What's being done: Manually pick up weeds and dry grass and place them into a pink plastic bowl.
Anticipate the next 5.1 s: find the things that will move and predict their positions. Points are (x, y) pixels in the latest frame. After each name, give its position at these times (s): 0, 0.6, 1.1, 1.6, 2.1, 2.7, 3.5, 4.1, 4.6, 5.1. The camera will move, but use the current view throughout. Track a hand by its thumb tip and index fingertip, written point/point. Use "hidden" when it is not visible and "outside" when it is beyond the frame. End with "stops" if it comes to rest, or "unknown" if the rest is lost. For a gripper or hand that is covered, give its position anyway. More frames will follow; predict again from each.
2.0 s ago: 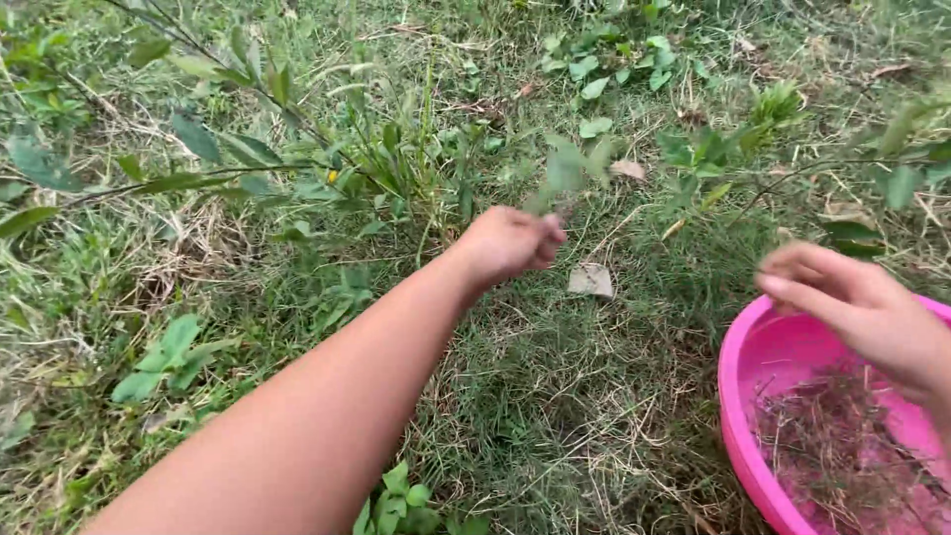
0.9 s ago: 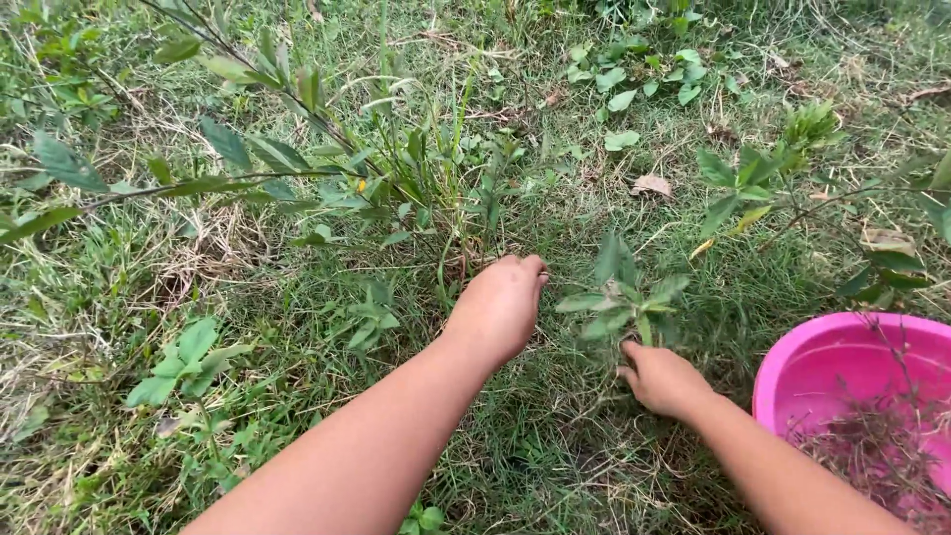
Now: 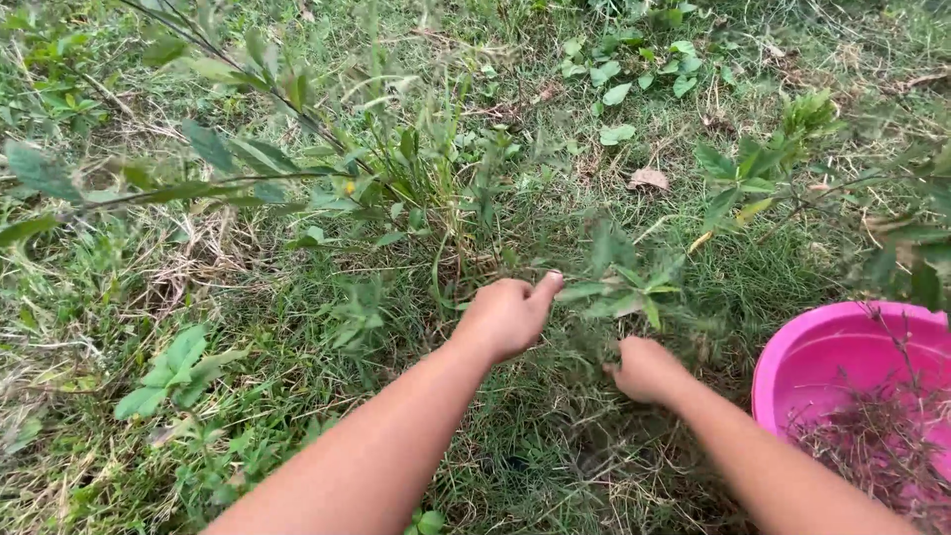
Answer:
bunch of grass and weeds: (612, 364) (610, 366) (748, 156) (855, 404) hidden hidden hidden hidden hidden hidden
bunch of grass and weeds: hidden hidden hidden hidden hidden (604, 333) (627, 371) (599, 388) (598, 407) (609, 287)
left hand: (556, 283)/(533, 319) (600, 365)/(614, 324) (681, 193)/(676, 218) (567, 277)/(566, 272) (564, 257)/(558, 259) (571, 320)/(568, 305) (609, 377)/(604, 369) (559, 394)/(573, 393) (563, 407)/(562, 402) (521, 235)/(526, 234)
right hand: (607, 374)/(618, 363) (623, 372)/(618, 380) (812, 110)/(822, 144) (950, 378)/outside (883, 295)/(929, 265) (610, 345)/(615, 350) (631, 376)/(620, 384) (600, 402)/(584, 391) (601, 418)/(603, 394) (597, 287)/(588, 275)

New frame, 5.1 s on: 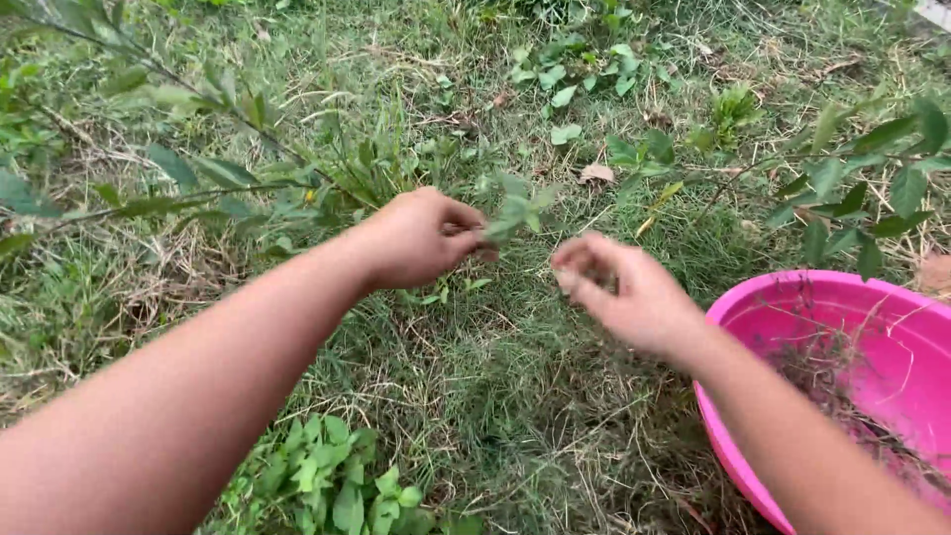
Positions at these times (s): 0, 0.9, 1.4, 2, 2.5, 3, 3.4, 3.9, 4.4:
bunch of grass and weeds: (572, 282) (819, 382) hidden hidden hidden hidden hidden hidden hidden
bunch of grass and weeds: hidden hidden hidden (611, 340) (595, 360) (595, 333) (600, 303) (613, 227) (807, 382)
left hand: (482, 241)/(489, 240) (615, 284)/(613, 271) (611, 325)/(636, 279) (578, 265)/(582, 263) (586, 309)/(583, 320) (595, 300)/(578, 291) (499, 202)/(504, 238) (613, 227)/(626, 235) (522, 270)/(523, 254)
right hand: (560, 284)/(552, 273) (855, 363)/(852, 332) (598, 338)/(591, 343) (614, 336)/(607, 347) (595, 367)/(614, 382) (602, 359)/(583, 341) (605, 298)/(595, 301) (623, 241)/(589, 247) (850, 390)/(853, 389)

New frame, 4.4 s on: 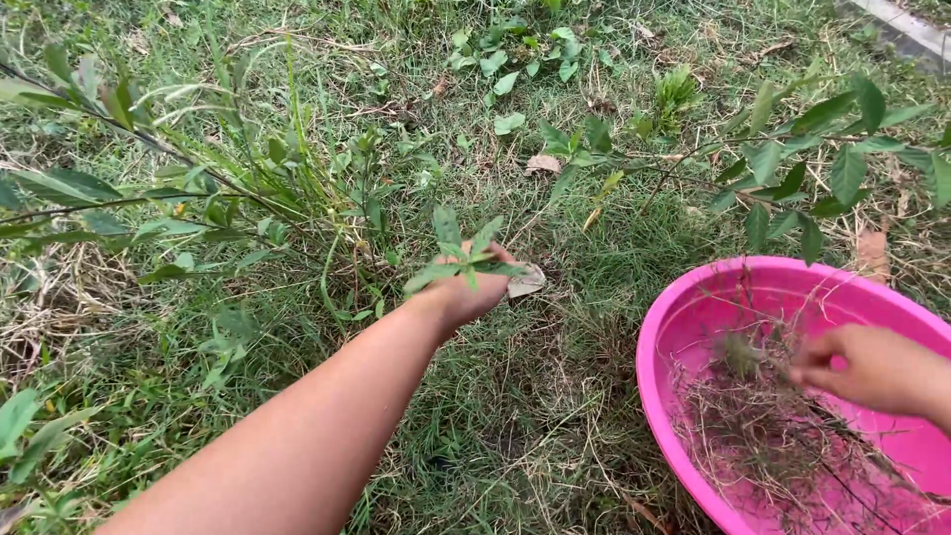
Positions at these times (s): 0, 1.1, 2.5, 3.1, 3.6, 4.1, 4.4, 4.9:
bunch of grass and weeds: hidden (492, 376) hidden (533, 283) (741, 351) hidden hidden hidden
bunch of grass and weeds: hidden hidden hidden hidden hidden hidden (480, 367) (548, 363)
left hand: (469, 259)/(470, 242) (525, 313)/(518, 315) (483, 299)/(480, 285) (508, 284)/(508, 286) (513, 316)/(506, 308) (478, 321)/(467, 304) (469, 325)/(462, 307) (515, 360)/(507, 320)
right hand: (784, 362)/(787, 360) (499, 356)/(495, 373) (507, 297)/(504, 273) (535, 263)/(541, 272) (780, 235)/(773, 263) (633, 299)/(641, 270) (480, 391)/(491, 337) (575, 276)/(566, 304)

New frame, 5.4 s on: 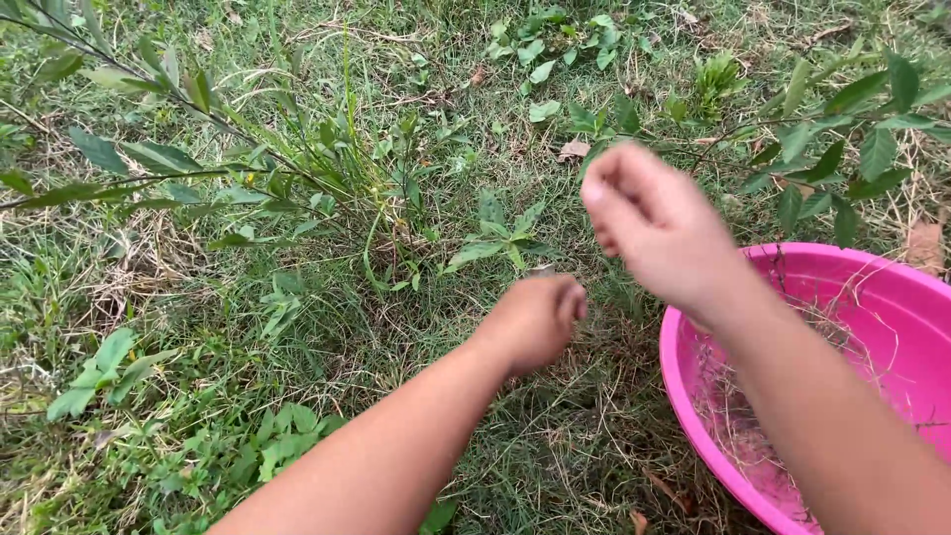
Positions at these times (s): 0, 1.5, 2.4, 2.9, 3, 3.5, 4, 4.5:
bunch of grass and weeds: hidden (500, 364) (741, 302) hidden hidden hidden hidden hidden
bunch of grass and weeds: hidden hidden hidden hidden (565, 338) (603, 313) (559, 324) (680, 145)
left hand: (575, 299)/(575, 315) (491, 331)/(494, 342) (570, 236)/(571, 241) (560, 282)/(550, 277) (556, 291)/(547, 287) (566, 307)/(548, 284) (537, 255)/(543, 262) (531, 186)/(535, 197)
right hand: (587, 204)/(586, 213) (491, 360)/(491, 387) (789, 313)/(790, 324) (585, 351)/(583, 325) (564, 358)/(570, 339) (576, 252)/(571, 269) (573, 319)/(566, 320) (714, 170)/(702, 192)

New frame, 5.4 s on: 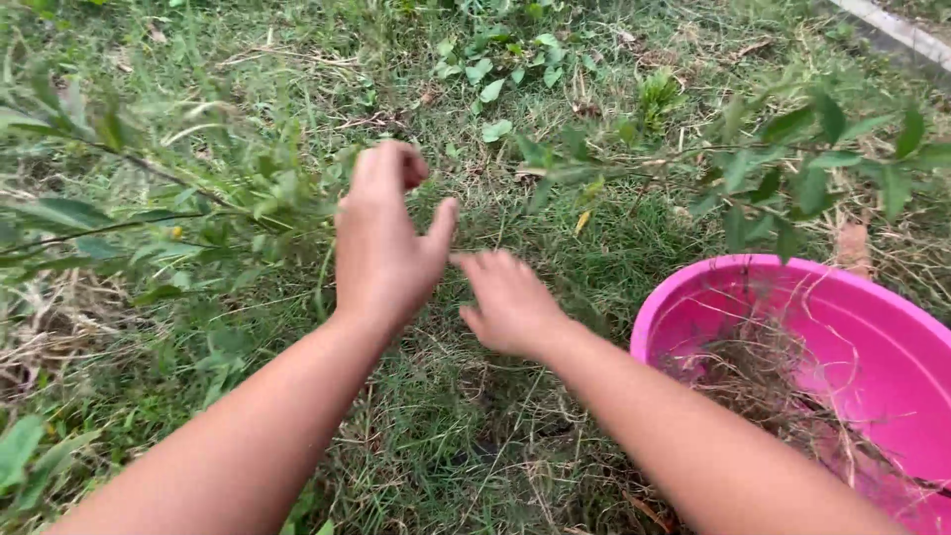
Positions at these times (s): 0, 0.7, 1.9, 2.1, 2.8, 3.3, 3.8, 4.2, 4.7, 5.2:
bunch of grass and weeds: hidden hidden (513, 281) (500, 259) (731, 320) hidden hidden hidden hidden hidden
left hand: (441, 210)/(396, 176) (430, 315)/(427, 271) (476, 301)/(473, 260) (478, 318)/(485, 276) (450, 251)/(426, 261) (425, 251)/(428, 256) (406, 325)/(401, 291) (430, 354)/(435, 345) (412, 364)/(404, 366) (530, 279)/(509, 272)
right hand: (469, 314)/(464, 255) (595, 214)/(590, 226) (517, 315)/(521, 307) (513, 276)/(510, 282) (743, 321)/(746, 313) (453, 248)/(476, 257) (416, 320)/(420, 329) (436, 330)/(444, 351) (429, 331)/(438, 359) (566, 330)/(586, 312)

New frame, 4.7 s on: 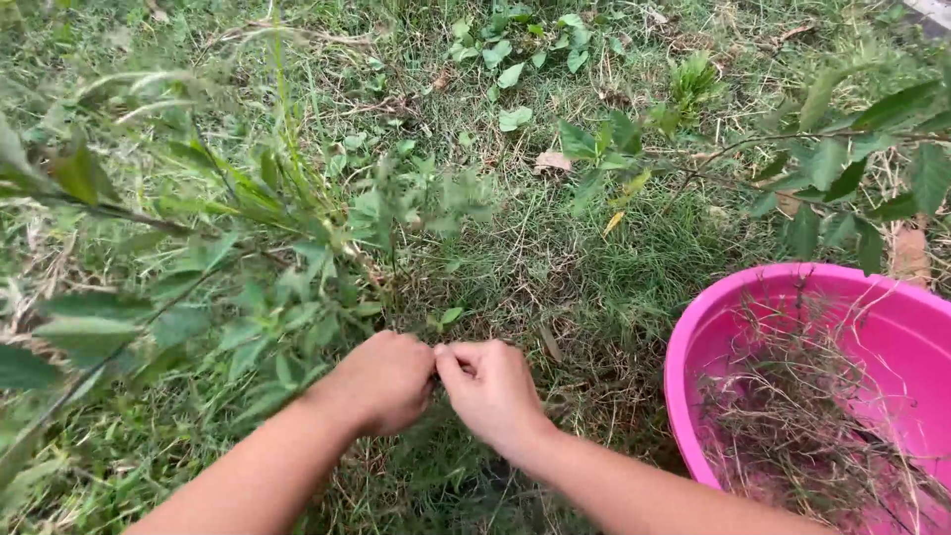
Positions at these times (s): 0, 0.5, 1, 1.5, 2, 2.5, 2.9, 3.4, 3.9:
bunch of grass and weeds: hidden hidden hidden hidden hidden hidden hidden (480, 411) (483, 435)
left hand: (422, 377)/(413, 378) (555, 285)/(531, 275) (521, 331)/(521, 323) (591, 307)/(578, 297) (655, 273)/(636, 288) (606, 370)/(592, 349) (496, 393)/(500, 376) (429, 398)/(431, 384) (461, 432)/(476, 415)
right hand: (442, 343)/(451, 373) (589, 339)/(612, 320) (600, 298)/(611, 303) (624, 277)/(625, 267) (682, 270)/(644, 274) (752, 340)/(743, 332) (752, 416)/(781, 402) (479, 454)/(507, 440) (494, 464)/(484, 479)

